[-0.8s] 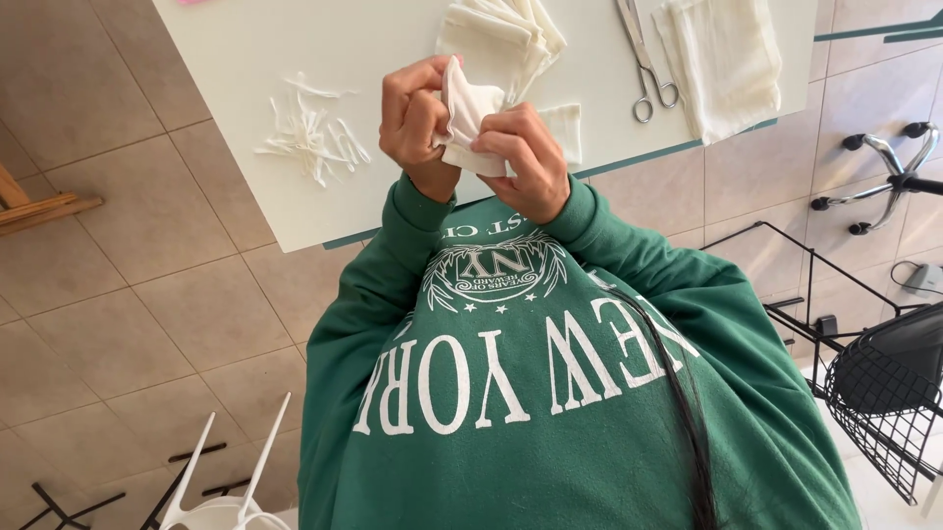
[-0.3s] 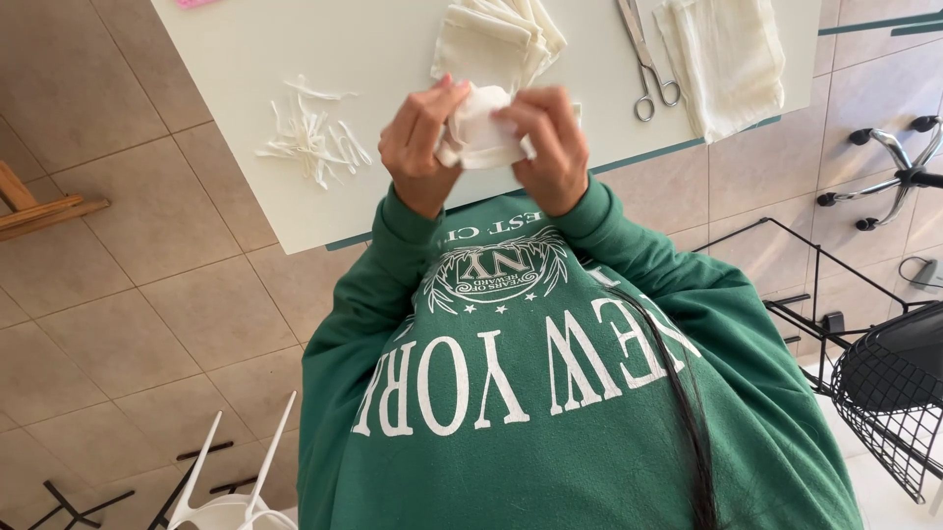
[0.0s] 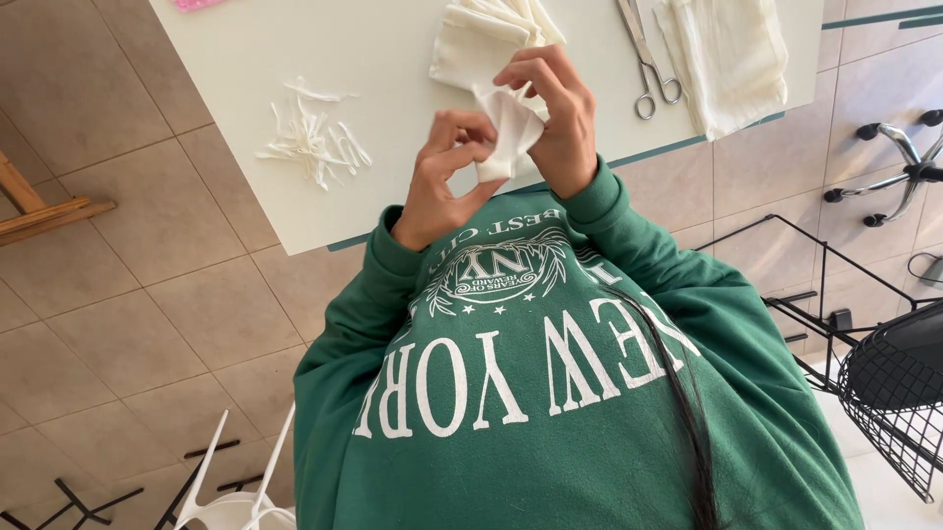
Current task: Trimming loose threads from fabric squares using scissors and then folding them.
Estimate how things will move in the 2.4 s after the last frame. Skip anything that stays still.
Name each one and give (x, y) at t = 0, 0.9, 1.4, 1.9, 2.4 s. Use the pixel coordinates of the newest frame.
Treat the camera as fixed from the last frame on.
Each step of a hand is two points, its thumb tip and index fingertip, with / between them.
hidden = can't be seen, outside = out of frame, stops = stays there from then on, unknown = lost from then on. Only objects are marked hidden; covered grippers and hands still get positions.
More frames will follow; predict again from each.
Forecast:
white fabric square: (507, 132) (489, 147) (496, 161) (511, 174) (500, 183)
left hand: (505, 178)/(497, 171) (435, 132)/(469, 133) (460, 168)/(470, 176) (465, 193)/(469, 194) (471, 201)/(501, 182)
right hand: (491, 113)/(500, 83) (543, 151)/(491, 148) (545, 143)/(496, 148) (559, 151)/(502, 159) (527, 150)/(519, 162)

